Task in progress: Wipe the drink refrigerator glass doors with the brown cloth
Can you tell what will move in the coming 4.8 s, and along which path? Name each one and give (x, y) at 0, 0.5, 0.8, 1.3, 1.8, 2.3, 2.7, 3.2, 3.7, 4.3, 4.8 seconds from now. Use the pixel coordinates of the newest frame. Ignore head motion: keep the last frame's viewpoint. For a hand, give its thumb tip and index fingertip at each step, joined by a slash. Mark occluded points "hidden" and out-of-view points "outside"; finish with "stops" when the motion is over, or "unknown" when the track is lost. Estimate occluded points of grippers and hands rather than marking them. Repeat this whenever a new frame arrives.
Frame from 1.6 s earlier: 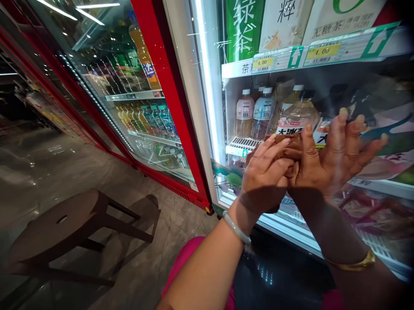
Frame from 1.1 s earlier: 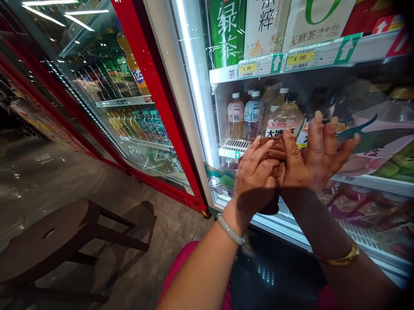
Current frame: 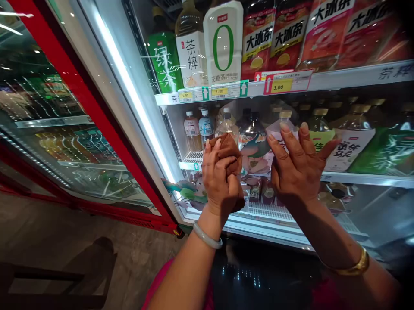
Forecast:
brown cloth: (229, 159) (266, 157) (292, 159) (299, 153) (300, 167) (305, 170) (316, 153) (297, 157) (299, 158) (335, 174) (354, 184)
left hand: (232, 173)/(240, 162) (270, 174)/(282, 166) (293, 180)/(307, 170) (304, 175)/(322, 165) (298, 184)/(322, 168) (296, 171)/(310, 156) (289, 158)/(324, 125) (303, 170)/(314, 146) (302, 164)/(317, 152) (328, 180)/(345, 174) (347, 185)/(363, 184)
right hand: (273, 160)/(269, 138) (301, 166)/(314, 141) (315, 168)/(325, 144) (324, 166)/(343, 143) (327, 167)/(340, 144) (324, 168)/(342, 144) (324, 168)/(344, 144) (325, 168)/(346, 145) (326, 169)/(344, 144) (347, 162)/(378, 135) (356, 161)/(396, 133)

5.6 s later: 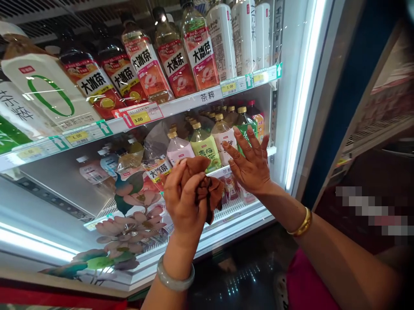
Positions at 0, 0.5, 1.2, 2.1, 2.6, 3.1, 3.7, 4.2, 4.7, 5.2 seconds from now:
brown cloth: (205, 183) (218, 180) (255, 193) (264, 171) (275, 165) (273, 180) (275, 167) (276, 165) (267, 165) (263, 169)
left hand: (204, 186)/(207, 176) (214, 180)/(220, 168) (255, 191)/(263, 186) (267, 172)/(272, 167) (280, 162)/(286, 155) (277, 192)/(286, 190) (277, 175)/(285, 168) (280, 172)/(283, 167) (268, 172)/(270, 159) (270, 179)/(265, 150)
right hand: (230, 160)/(224, 143) (242, 156)/(237, 138) (253, 155)/(248, 137) (271, 144)/(267, 124) (281, 140)/(273, 124) (284, 145)/(284, 125) (283, 157)/(281, 139) (290, 160)/(285, 141) (260, 197)/(280, 162) (259, 176)/(270, 155)

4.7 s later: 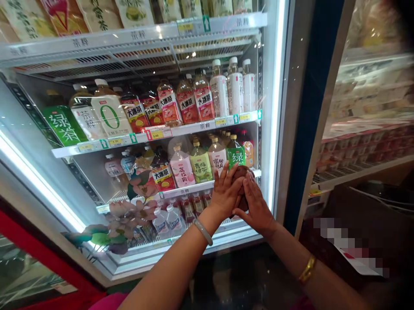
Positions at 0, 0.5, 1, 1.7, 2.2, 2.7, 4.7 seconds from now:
brown cloth: (240, 183) (237, 186) (226, 155) (240, 118) (230, 105) (188, 107) (173, 102)
left hand: (242, 190)/(244, 179) (241, 194)/(238, 171) (232, 164)/(223, 135) (219, 118)/(208, 83) (200, 110)/(197, 75) (165, 101)/(159, 63) (151, 104)/(141, 72)
right hand: (232, 209)/(245, 182) (236, 192)/(240, 176) (230, 162)/(224, 141) (243, 118)/(237, 100) (231, 107)/(223, 91) (190, 114)/(181, 96) (160, 99)/(167, 86)

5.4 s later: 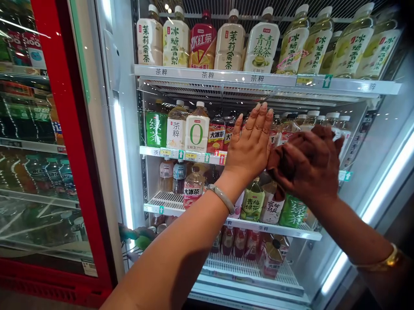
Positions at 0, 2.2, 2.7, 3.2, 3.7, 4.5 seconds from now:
brown cloth: (288, 160) (290, 156) (295, 164) (285, 168) (277, 146) (227, 148)
left hand: (266, 141)/(272, 112) (268, 140)/(270, 112) (266, 141)/(271, 113) (267, 142)/(271, 112) (259, 146)/(262, 118) (215, 137)/(216, 111)
right hand: (274, 166)/(284, 145) (279, 155)/(288, 143) (283, 163)/(293, 150) (278, 166)/(284, 153) (268, 145)/(273, 129) (221, 153)/(217, 141)

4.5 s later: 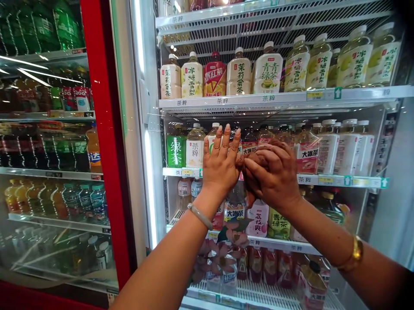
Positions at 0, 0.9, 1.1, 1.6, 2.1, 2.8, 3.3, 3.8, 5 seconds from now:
brown cloth: (255, 165) (253, 143) (257, 174) (254, 169) (253, 155) (240, 166) (214, 160) (218, 156) (217, 173)
left hand: (240, 155)/(240, 132) (237, 155)/(237, 131) (237, 155)/(237, 131) (238, 155)/(237, 132) (238, 155)/(237, 132) (223, 155)/(223, 132) (200, 150)/(200, 127) stops
right hand: (248, 170)/(245, 160) (250, 141)/(252, 126) (249, 185)/(245, 179) (244, 174)/(245, 170) (243, 156)/(248, 152) (230, 165)/(234, 163) (202, 156)/(206, 153) (208, 153)/(211, 150) (205, 167)/(206, 165)

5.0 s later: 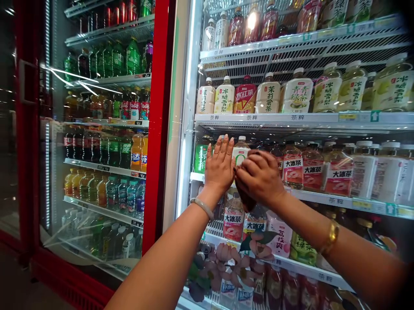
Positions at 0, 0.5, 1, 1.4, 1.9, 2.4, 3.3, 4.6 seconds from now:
brown cloth: (247, 181) (249, 161) (250, 166) (258, 163) (250, 181) (250, 192) (258, 158) (244, 165)
right hand: (236, 174)/(237, 172) (242, 153)/(245, 153) (243, 157)/(248, 157) (247, 154)/(253, 153) (238, 178)/(242, 177) (236, 188)/(240, 187) (250, 145)/(254, 145) (232, 155)/(236, 152)

